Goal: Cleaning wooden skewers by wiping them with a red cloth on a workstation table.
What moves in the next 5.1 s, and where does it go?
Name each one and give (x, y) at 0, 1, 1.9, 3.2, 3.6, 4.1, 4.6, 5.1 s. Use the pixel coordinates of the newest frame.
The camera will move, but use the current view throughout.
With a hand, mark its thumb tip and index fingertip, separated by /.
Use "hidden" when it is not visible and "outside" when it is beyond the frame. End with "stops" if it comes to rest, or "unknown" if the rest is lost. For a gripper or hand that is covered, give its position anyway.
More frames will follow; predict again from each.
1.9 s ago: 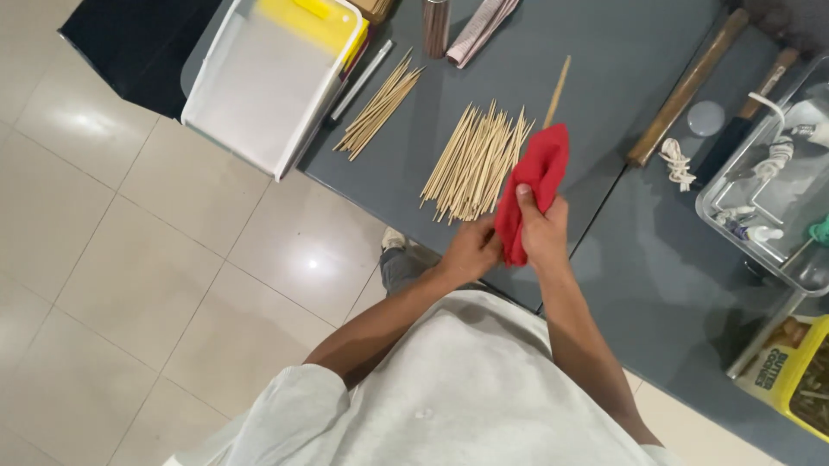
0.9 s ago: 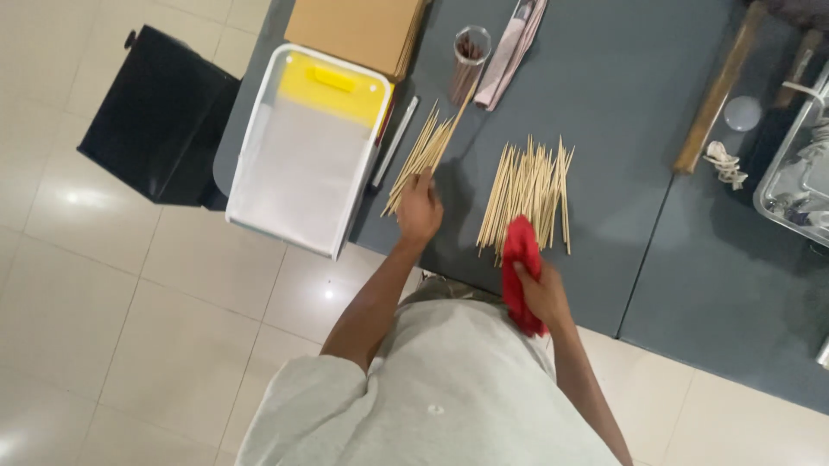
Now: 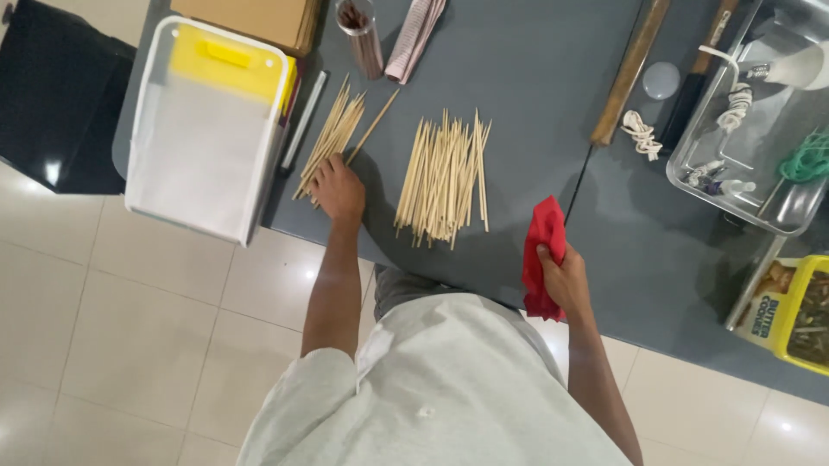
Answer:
red cloth: (544, 256) (589, 254) (587, 211) (544, 245) (522, 254) (477, 240) (477, 203) (475, 170)
pair of wooden skewers: hidden hidden (593, 165) (516, 199) (473, 199) (399, 155) (441, 152) (443, 184)
left hand: (345, 168)/(340, 158) (495, 199)/(492, 203) (554, 239)/(556, 215) (518, 208)/(528, 208) (469, 194)/(487, 192) (419, 174)/(436, 178) (432, 185)/(446, 187) (420, 210)/(425, 217)
right hand: (543, 245)/(542, 245) (586, 242)/(583, 236) (584, 207)/(563, 194) (534, 242)/(534, 246) (514, 255)/(514, 259) (471, 233)/(473, 236) (480, 187)/(469, 179) (475, 153)/(466, 154)

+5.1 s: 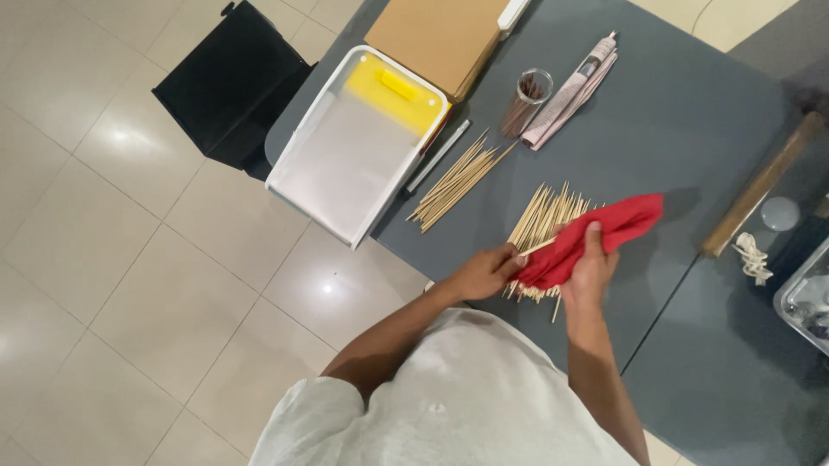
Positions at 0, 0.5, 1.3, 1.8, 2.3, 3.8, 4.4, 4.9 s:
red cloth: (586, 239) (599, 260) (598, 285) (619, 285) (627, 306) (526, 272) (533, 272) (570, 281)
pair of wooden skewers: (549, 242) (490, 203) (456, 170) hidden hidden hidden hidden hidden
wooden skewer: hidden hidden hidden hidden (542, 215) (485, 214) (462, 186) (472, 188)
left hand: (521, 259)/(518, 267) (466, 219)/(467, 222) (460, 204)/(448, 173) (503, 238)/(496, 232) (546, 264)/(540, 261) (481, 199)/(494, 200) (454, 209)/(455, 192) (536, 267)/(522, 245)
right hand: (593, 225)/(580, 223) (618, 246)/(614, 241) (612, 272)/(605, 268) (624, 275)/(620, 272) (637, 289)/(629, 281) (517, 265)/(512, 267) (528, 261)/(529, 257) (566, 272)/(564, 273)

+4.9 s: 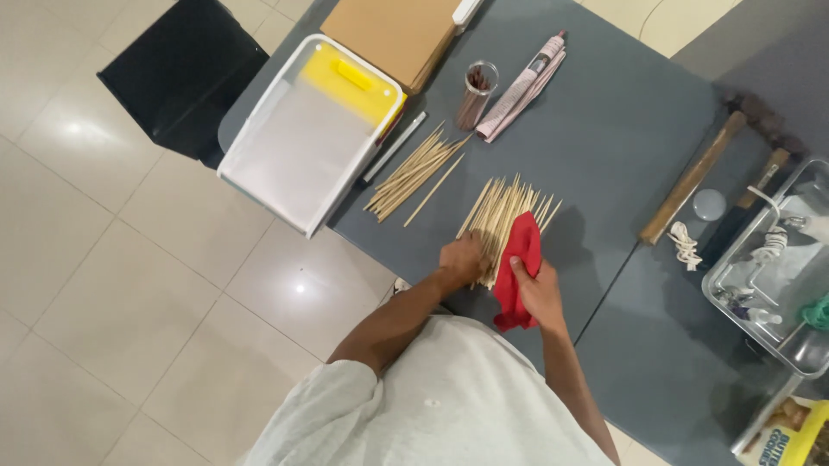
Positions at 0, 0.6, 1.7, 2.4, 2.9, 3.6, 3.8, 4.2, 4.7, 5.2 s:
red cloth: (519, 268) (566, 291) (604, 251) (512, 260) (443, 260) (451, 255) (472, 266) (522, 280) (575, 300) (586, 266)
wooden skewer: hidden hidden (573, 279) (488, 231) (413, 208) (429, 188) (406, 165) hidden hidden hidden
left hand: (491, 258)/(478, 237) (485, 243)/(476, 237) (550, 306)/(545, 303) (478, 228)/(483, 226) (401, 177)/(414, 188) (430, 199)/(437, 201) (412, 180)/(407, 180) (471, 236)/(454, 223) (480, 240)/(475, 237) (551, 290)/(553, 279)
right hand: (514, 260)/(514, 261) (560, 282)/(559, 283) (612, 240)/(597, 237) (510, 244)/(504, 242) (432, 251)/(431, 252) (449, 240)/(451, 238) (467, 258)/(470, 254) (521, 270)/(524, 267) (573, 287)/(571, 285) (578, 252)/(565, 250)

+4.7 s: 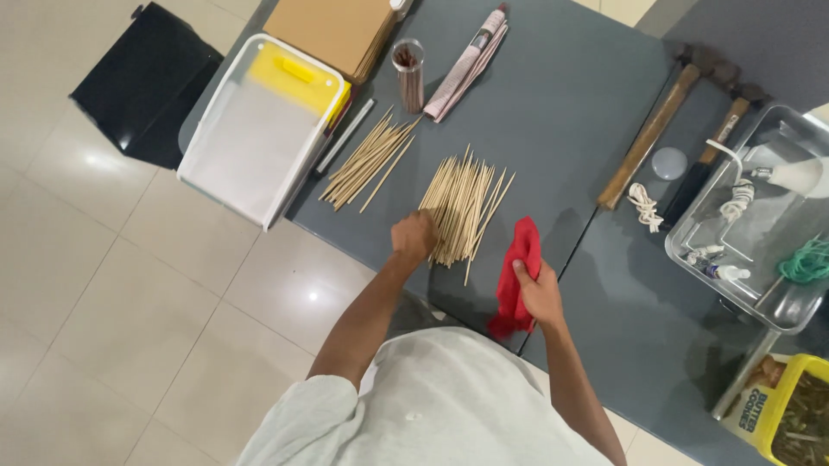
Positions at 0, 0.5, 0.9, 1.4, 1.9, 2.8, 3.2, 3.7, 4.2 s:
red cloth: (519, 274) (520, 237) (507, 240) (443, 243) (386, 246) (453, 264) (495, 289) (508, 286) (480, 259)
wooden skewer: hidden hidden (501, 225) (392, 218) (312, 181) (337, 162) (374, 181) stops
wooden skewer: hidden hidden hidden hidden hidden hidden hidden (443, 185) (478, 204)
left hand: (429, 222)/(425, 220) (487, 264)/(490, 253) (475, 259)/(480, 256) (415, 229)/(422, 217) (337, 164)/(350, 165) (372, 180)/(363, 165) (450, 246)/(438, 229) (433, 227)/(426, 229) (466, 264)/(471, 258)
right hand: (516, 261)/(517, 259) (510, 223)/(499, 223) (498, 230)/(488, 231) (429, 224)/(430, 233) (369, 228)/(372, 236) (441, 244)/(450, 247) (482, 266)/(491, 267) (491, 273)/(497, 276) (477, 249)/(469, 250)

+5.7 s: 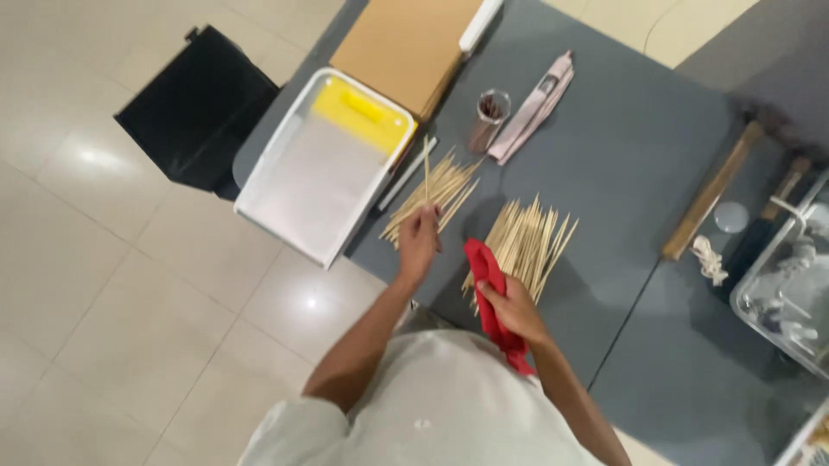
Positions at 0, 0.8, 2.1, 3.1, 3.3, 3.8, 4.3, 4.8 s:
red cloth: (495, 302) (550, 325) (658, 320) (585, 318) (572, 316) (573, 318) (598, 329) (607, 300)
wooden skewer: (427, 184) (444, 216) (444, 216) hidden hidden hidden hidden hidden
wooden skewer: hidden hidden (591, 283) (456, 204) hidden hidden hidden hidden
left hand: (432, 207)/(443, 216) (503, 269)/(495, 249) (580, 319)/(580, 318) (447, 217)/(429, 199) (462, 224)/(427, 180) (540, 263)/(517, 238) (520, 261)/(512, 258) (599, 316)/(588, 290)
right hand: (481, 278)/(480, 276) (539, 302)/(539, 303) (680, 297)/(661, 291) (580, 305)/(575, 314) (568, 301)/(563, 308) (572, 304)/(566, 306) (594, 315)/(588, 321) (603, 289)/(591, 284)

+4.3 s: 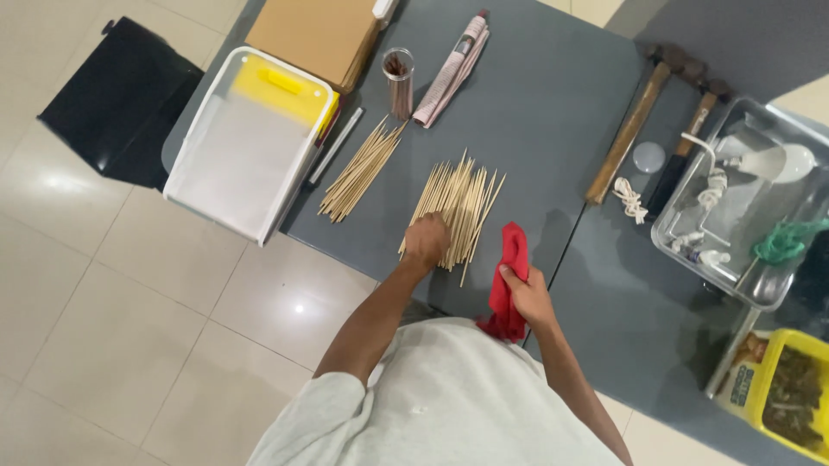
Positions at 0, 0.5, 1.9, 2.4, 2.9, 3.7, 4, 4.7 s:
red cloth: (510, 281) (512, 250) (432, 269) (375, 258) (409, 282) (505, 290) (538, 305) (556, 294)
small bunch of wooden skewers: hidden (521, 215) (408, 218) (330, 186) (363, 154) hidden hidden hidden
left hand: (442, 226)/(436, 225) (503, 266)/(494, 242) (396, 206)/(414, 211) (321, 164)/(336, 171) (352, 180)/(352, 172) (424, 206)/(404, 184) (451, 223)/(443, 214) (464, 227)/(454, 227)
right hand: (505, 267)/(503, 274) (506, 239)/(497, 236) (418, 261)/(416, 266) (358, 246)/(362, 254) (399, 266)/(404, 271) (498, 275)/(499, 283) (531, 285)/(532, 292) (551, 275)/(544, 282)

